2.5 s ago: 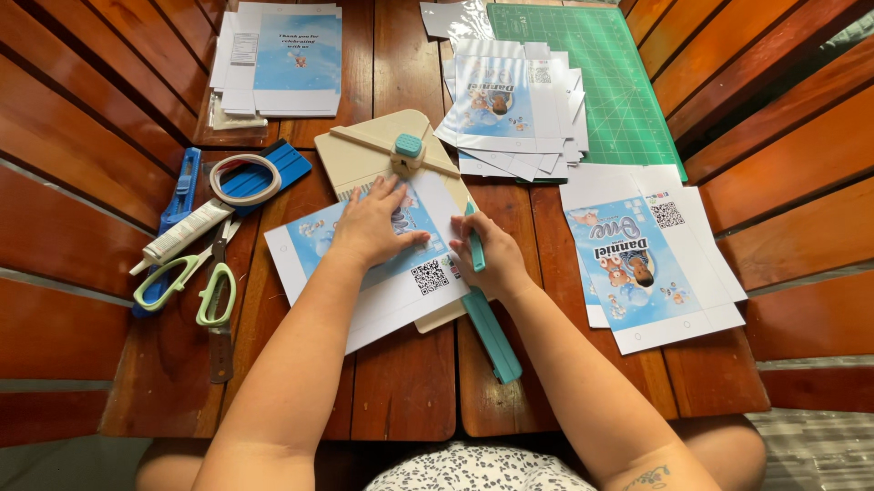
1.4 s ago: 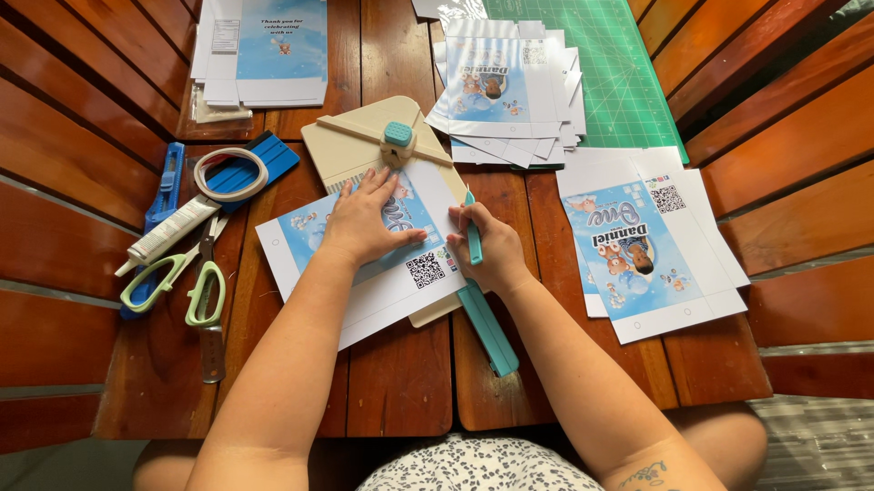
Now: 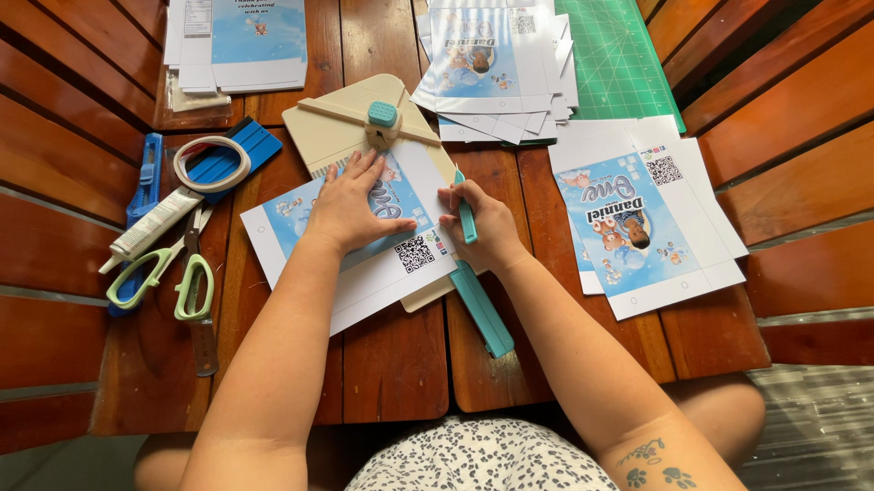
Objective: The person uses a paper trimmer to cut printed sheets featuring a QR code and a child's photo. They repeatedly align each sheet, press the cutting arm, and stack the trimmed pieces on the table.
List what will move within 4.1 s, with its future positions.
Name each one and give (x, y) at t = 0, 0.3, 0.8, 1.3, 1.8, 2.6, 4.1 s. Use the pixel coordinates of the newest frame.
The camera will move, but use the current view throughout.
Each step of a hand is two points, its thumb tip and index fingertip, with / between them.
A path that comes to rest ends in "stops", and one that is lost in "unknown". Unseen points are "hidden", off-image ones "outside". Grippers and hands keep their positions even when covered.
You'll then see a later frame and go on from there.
teal scoring tool: (464, 207) (465, 207) (464, 206) (465, 207) (464, 208) (458, 151) (421, 155)
right hand: (441, 219)/(457, 212) (441, 220)/(457, 211) (440, 220)/(458, 211) (440, 220)/(457, 210) (439, 221)/(457, 211) (456, 131)/(432, 129) (404, 150)/(400, 157)

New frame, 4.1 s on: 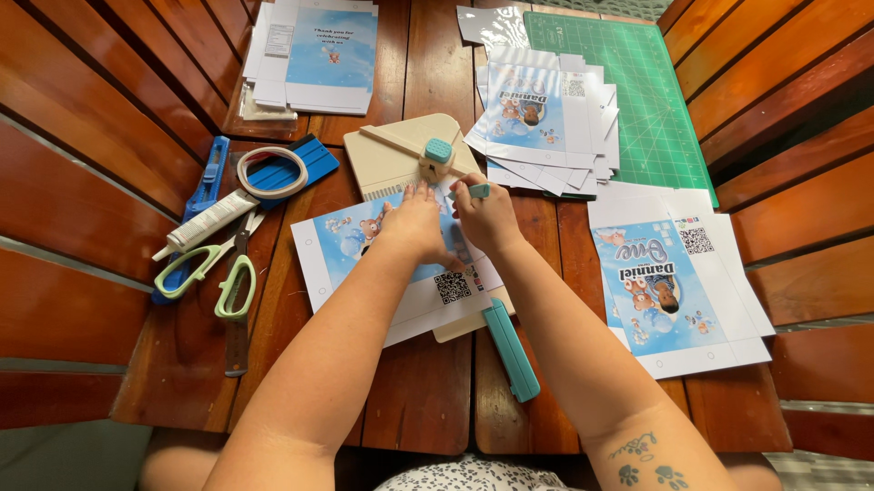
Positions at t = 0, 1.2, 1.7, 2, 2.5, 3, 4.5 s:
blue and white printed sheet with QR code: (397, 266) (397, 257) (392, 293) (418, 313) (412, 283) (411, 273) (408, 273)
teal scoring tool: (471, 192) (519, 292) (558, 259) (503, 281) (488, 253) (483, 244) (482, 244)
left hand: (466, 270)/(430, 192) (468, 269)/(431, 191) (461, 258)/(402, 216) (479, 299)/(478, 240) (458, 249)/(438, 195) (455, 239)/(431, 186) (466, 261)/(434, 193)
right hand: (457, 186)/(450, 192) (507, 281)/(494, 286) (549, 256)/(544, 280) (494, 292)/(493, 268) (474, 259)/(471, 237) (483, 247)/(468, 225) (476, 246)/(468, 226)

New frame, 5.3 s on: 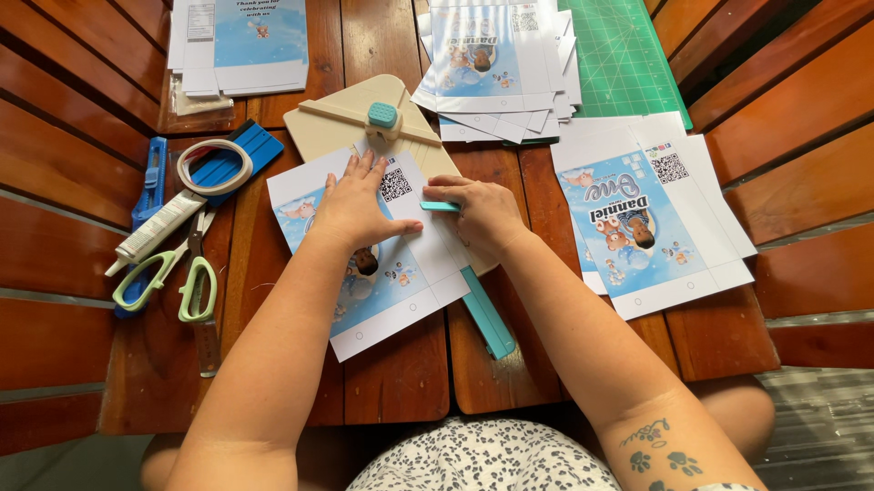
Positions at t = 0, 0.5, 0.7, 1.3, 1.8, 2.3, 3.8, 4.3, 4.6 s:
teal scoring tool: (441, 206) (440, 206) (440, 205) (441, 205) (441, 205) (441, 205) (431, 146) (422, 151) (421, 150)
right hand: (437, 210)/(425, 190) (438, 210)/(425, 190) (438, 209)/(424, 190) (435, 209)/(421, 191) (438, 208)/(422, 191) (436, 208)/(422, 191) (412, 142)/(410, 141) (406, 151)/(400, 148) (407, 150)/(401, 150)

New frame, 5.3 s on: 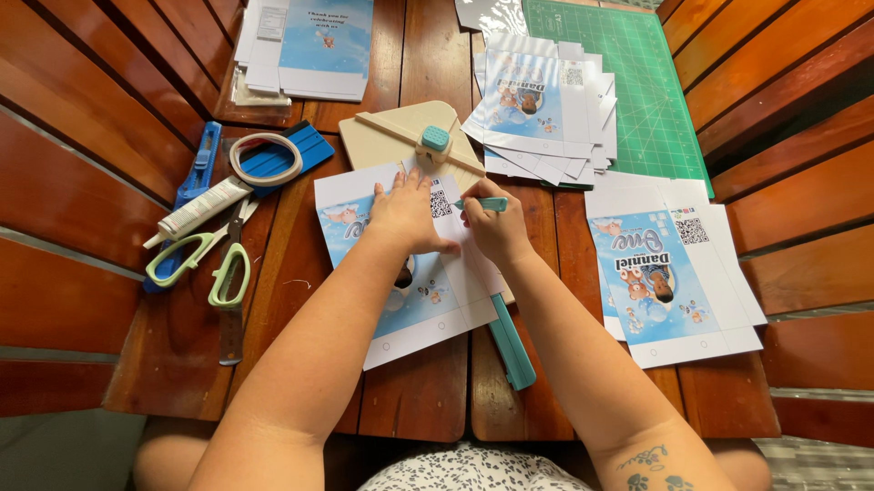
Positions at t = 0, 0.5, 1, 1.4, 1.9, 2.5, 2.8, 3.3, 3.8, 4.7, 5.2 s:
blue and white printed sheet with QR code: (406, 262) (406, 262) (405, 258) (401, 287) (388, 275) (389, 248) stops
teal scoring tool: (483, 205) (513, 268) (536, 306) (551, 265) (493, 260) (482, 234) (482, 232) (480, 231) (481, 229) (480, 171) (467, 172)
left hand: (464, 250)/(426, 179) (464, 249)/(428, 179) (463, 249)/(429, 179) (429, 237)/(384, 209) (460, 256)/(438, 202) (460, 238)/(428, 172) stops
right hand: (470, 202)/(462, 202) (498, 263)/(489, 261) (517, 298)/(507, 300) (551, 276)/(528, 267) (478, 269)/(476, 240) (481, 239)/(466, 209) (486, 238)/(468, 209) (487, 238)/(466, 211) (484, 236)/(465, 212) (464, 155)/(455, 166) (454, 166)/(449, 165)

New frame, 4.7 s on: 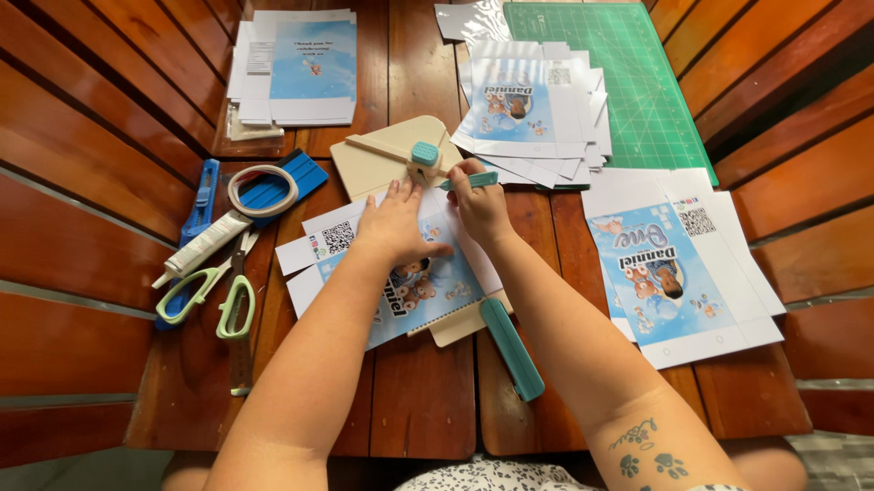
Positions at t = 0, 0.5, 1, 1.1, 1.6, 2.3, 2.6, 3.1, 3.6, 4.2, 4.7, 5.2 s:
blue and white printed sheet with QR code: (389, 270) (390, 271) (390, 271) (390, 271) (385, 266) (386, 264) (388, 264) (422, 313) (408, 319) (444, 286) stops
teal scoring tool: (471, 181) (458, 183) (456, 183) (458, 186) (484, 228) (521, 293) (541, 288) (523, 254) (514, 272) (501, 239) (510, 244) (510, 246)
left hand: (455, 251)/(419, 186) (457, 251)/(420, 185) (456, 252)/(419, 185) (458, 252)/(418, 184) (458, 250)/(419, 185) (460, 248)/(420, 184) (459, 247)/(421, 185) (500, 320)/(500, 280) (439, 277)/(409, 227) (448, 243)/(422, 197) (450, 242)/(428, 197) (458, 251)/(429, 202)
right hand: (453, 167)/(446, 178) (444, 178)/(440, 178) (445, 180)/(441, 182) (447, 183)/(442, 186) (472, 228)/(466, 231) (505, 287)/(497, 289) (520, 283)/(512, 287) (493, 255)/(508, 253) (480, 282)/(501, 266) (476, 254)/(488, 239) (481, 259)/(495, 247) (482, 261)/(497, 249)

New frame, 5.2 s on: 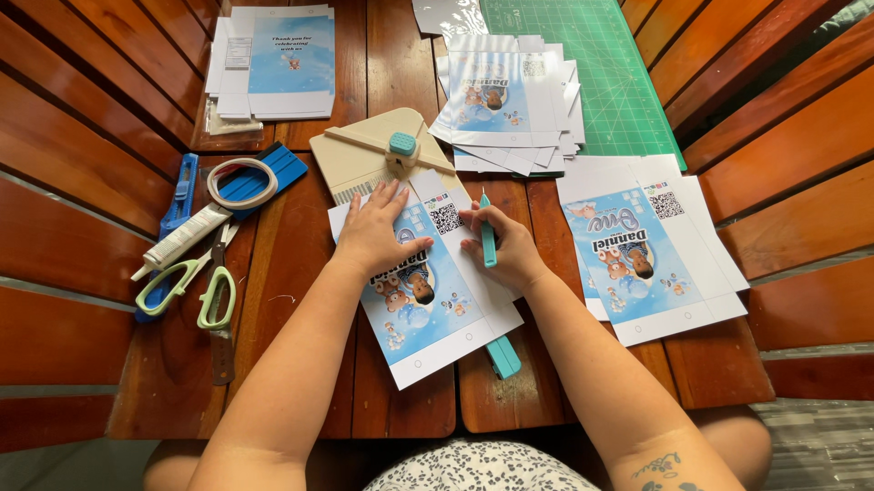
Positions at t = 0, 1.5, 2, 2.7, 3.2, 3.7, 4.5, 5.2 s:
teal scoring tool: (486, 230) (487, 230) (488, 230) (488, 231) (485, 192) (452, 196) (454, 206) (507, 291)
left hand: (436, 237)/(408, 191) (454, 266)/(411, 201) (455, 265)/(412, 201) unknown
right hand: (460, 246)/(474, 234) (461, 245)/(473, 233) (459, 245)/(475, 234) (461, 245)/(477, 234) (473, 181)/(453, 185) (439, 197)/(432, 193) (440, 205)/(433, 207) (491, 287)/(480, 287)

